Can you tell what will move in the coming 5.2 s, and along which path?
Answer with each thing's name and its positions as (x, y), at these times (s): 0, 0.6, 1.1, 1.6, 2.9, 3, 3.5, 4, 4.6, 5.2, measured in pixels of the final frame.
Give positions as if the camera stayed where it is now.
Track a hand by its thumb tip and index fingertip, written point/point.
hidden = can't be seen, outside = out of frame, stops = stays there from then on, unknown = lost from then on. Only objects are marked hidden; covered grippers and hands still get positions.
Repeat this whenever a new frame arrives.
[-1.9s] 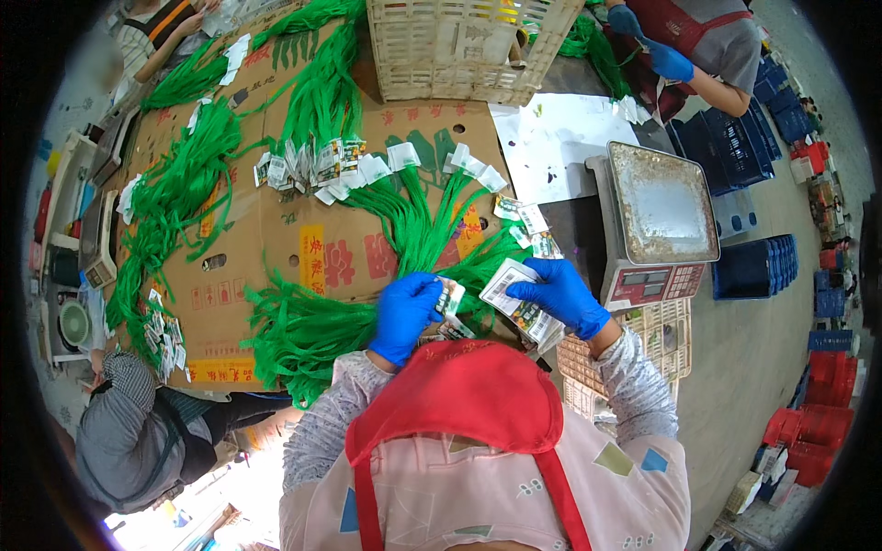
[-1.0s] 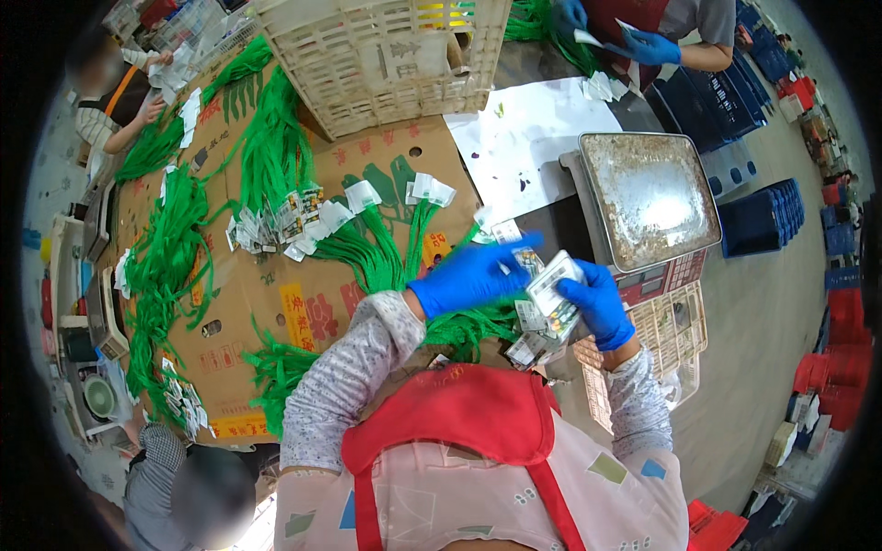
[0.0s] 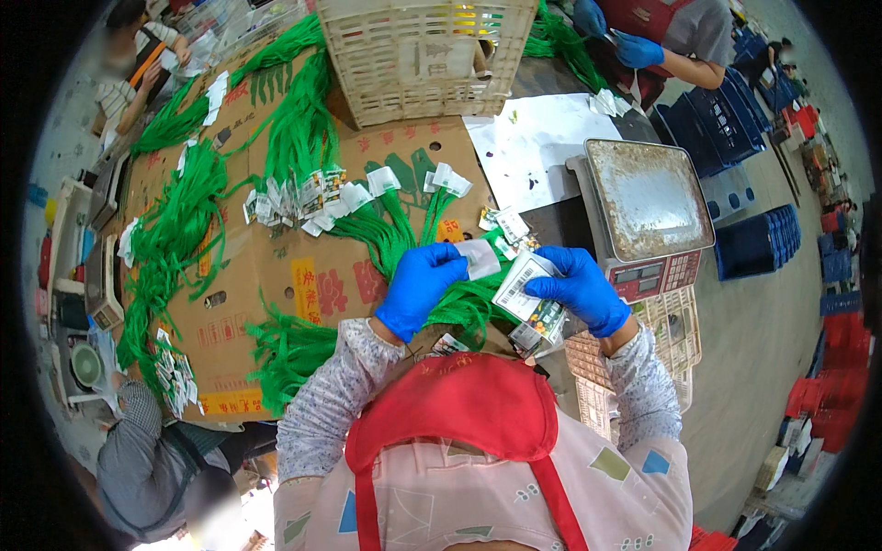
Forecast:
strip of printed barcode labels: (529, 296) (510, 321) (502, 321) (504, 324) (483, 329) (486, 325) stops
green mesh bag with tag: (475, 259) (464, 310) (463, 311) (456, 305) (449, 302) (449, 303) (448, 309) (446, 320) stops
left hand: (466, 264)/(466, 266) (456, 313)/(455, 317) (453, 322)/(460, 317) (470, 327)/(471, 287) (444, 322)/(448, 321) (443, 324)/(449, 321) (442, 323)/(441, 316) (451, 340)/(460, 322) stops
right hand: (528, 290)/(520, 270) (492, 320)/(489, 299) (487, 319)/(482, 305) (483, 320)/(480, 300) (469, 316)/(459, 304) (471, 316)/(463, 304) (477, 312)/(469, 299) (466, 313)/(465, 307) stops

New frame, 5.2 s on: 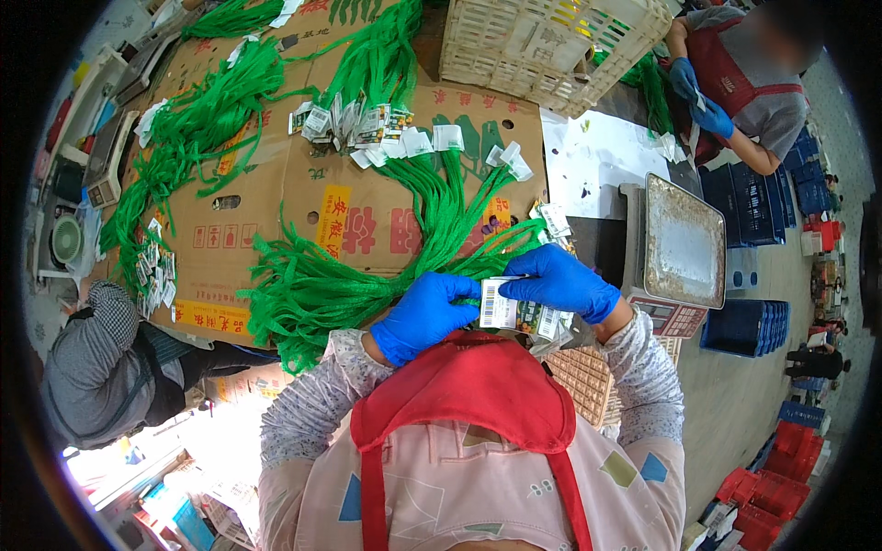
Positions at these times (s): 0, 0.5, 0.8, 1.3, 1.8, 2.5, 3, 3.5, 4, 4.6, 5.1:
strip of printed barcode labels: (521, 310) (522, 312) (531, 318) (541, 311) (537, 311) (525, 315) (521, 318) (521, 324) (522, 323) (520, 318) (523, 316)
left hand: (478, 314)/(491, 301) (481, 309)/(481, 310) (479, 307)/(471, 312) (472, 307)/(473, 305) (467, 313)/(477, 295) (477, 295)/(480, 270) (489, 302)/(494, 288) (489, 308)/(496, 296) (488, 305)/(490, 298) (478, 301)/(486, 290) (472, 315)/(482, 257)
right hand: (506, 293)/(505, 287) (504, 296)/(506, 286) (517, 319)/(515, 295) (533, 309)/(528, 283) (528, 304)/(516, 282) (502, 297)/(499, 273) (502, 302)/(501, 280) (505, 316)/(515, 299) (501, 309)/(521, 301) (492, 294)/(498, 274) (494, 293)/(497, 265)

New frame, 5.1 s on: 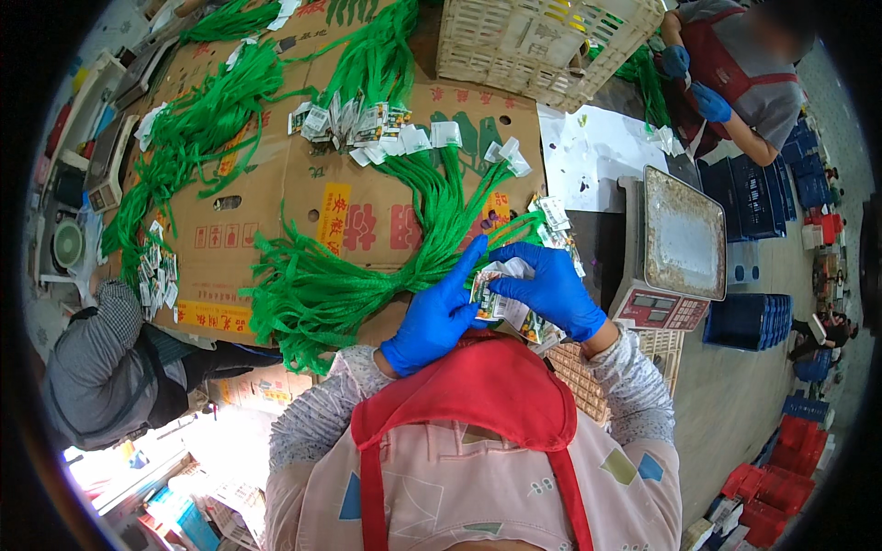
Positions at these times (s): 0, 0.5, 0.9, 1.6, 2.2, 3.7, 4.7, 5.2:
strip of printed barcode labels: (524, 309) (523, 306) (540, 318) (525, 295) (554, 277) (551, 297) (521, 315) (523, 315)
green mesh bag with tag: hidden hidden hidden hidden hidden (470, 208) (493, 293) (495, 296)
left hand: (472, 309)/(482, 251) (465, 305)/(499, 284) (458, 287)/(485, 259) (501, 298)/(497, 296) (502, 239)/(493, 227) (462, 213)/(461, 204) (484, 295)/(498, 288) (485, 300)/(501, 291)
right hand: (494, 287)/(497, 258) (520, 299)/(518, 270) (530, 288)/(530, 284) (537, 272)/(549, 228) (562, 264)/(561, 249) (551, 278)/(548, 264) (517, 299)/(522, 294) (511, 299)/(524, 294)

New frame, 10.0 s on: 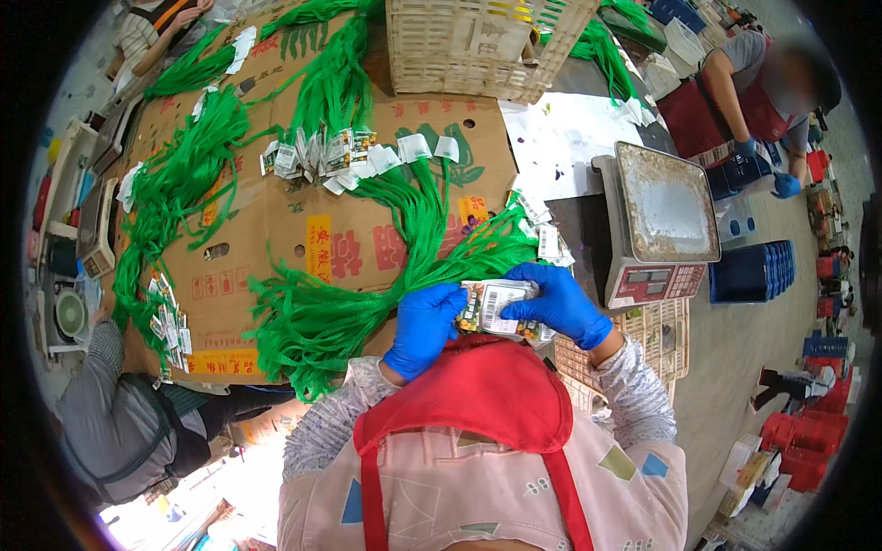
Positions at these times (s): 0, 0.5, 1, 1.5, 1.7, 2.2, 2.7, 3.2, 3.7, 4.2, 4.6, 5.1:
strip of printed barcode labels: (509, 309) (524, 303) (523, 290) (533, 287) (531, 288) (529, 290) (520, 285) (527, 291) (524, 294) (523, 292) (525, 281) (549, 268)
green mesh bag with tag: (470, 306) (459, 286) (467, 283) hidden hidden hidden hidden hidden hidden hidden hidden hidden
left hand: (462, 294)/(468, 292) (446, 276)/(457, 274) (463, 273)/(463, 261) (520, 262)/(518, 253) (514, 271)/(514, 258) (506, 270)/(507, 255) (504, 266)/(502, 249) (511, 281)/(511, 258) (500, 279)/(498, 261) (500, 278)/(490, 273) (498, 265)/(489, 256) (495, 181)/(486, 176)
right hand: (504, 311)/(506, 289) (520, 282)/(520, 269) (518, 273)/(515, 256) (523, 259)/(522, 250) (521, 267)/(518, 252) (515, 275)/(519, 243) (516, 273)/(515, 253) (518, 267)/(520, 261) (514, 268)/(518, 257) (523, 267)/(526, 256) (529, 257)/(526, 247) (552, 254)/(551, 246)

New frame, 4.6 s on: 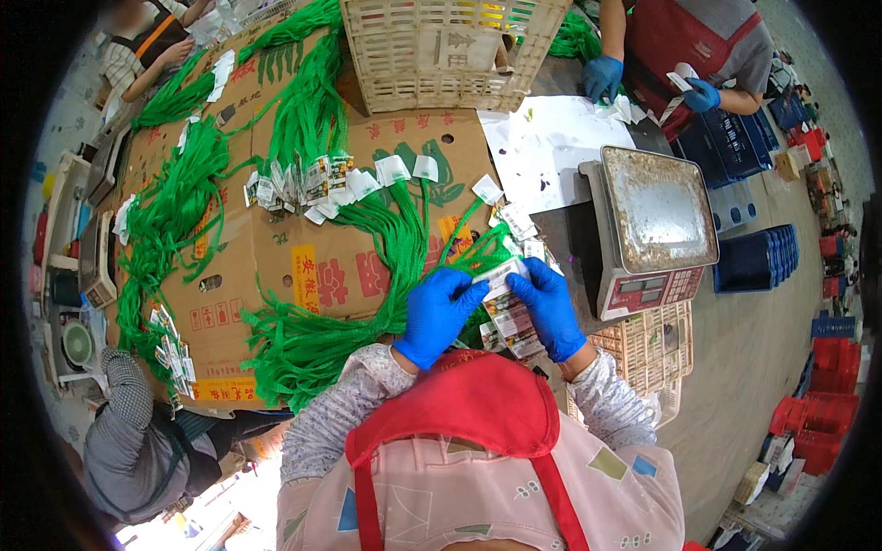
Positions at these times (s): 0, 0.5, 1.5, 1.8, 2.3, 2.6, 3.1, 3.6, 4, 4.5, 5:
strip of printed barcode labels: (509, 303) (535, 286) (513, 308) (512, 306) (501, 300) (493, 287) (482, 257) (505, 266) (496, 311) (495, 327) (492, 345)
green mesh bag with tag: (485, 191) (484, 200) (466, 292) (459, 299) (464, 281) (470, 280) (454, 273) (437, 264) (439, 303) (455, 317) (455, 318)
left hand: (479, 289)/(470, 280) (478, 196)/(468, 191) (451, 289)/(465, 268) (447, 296)/(464, 268) (470, 303)/(470, 290) (483, 299)/(473, 283) (470, 275)/(463, 277) (461, 289)/(456, 273) (435, 309)/(421, 266) (452, 325)/(458, 312) (456, 328)/(455, 296)
right hand: (512, 278)/(510, 266) (537, 272)/(536, 263) (502, 295)/(496, 282) (507, 287)/(498, 270) (498, 282)/(493, 272) (489, 287)/(483, 266) (493, 257)/(485, 250) (514, 247)/(509, 240) (490, 289)/(490, 280) (483, 317)/(487, 302) (479, 340)/(474, 319)

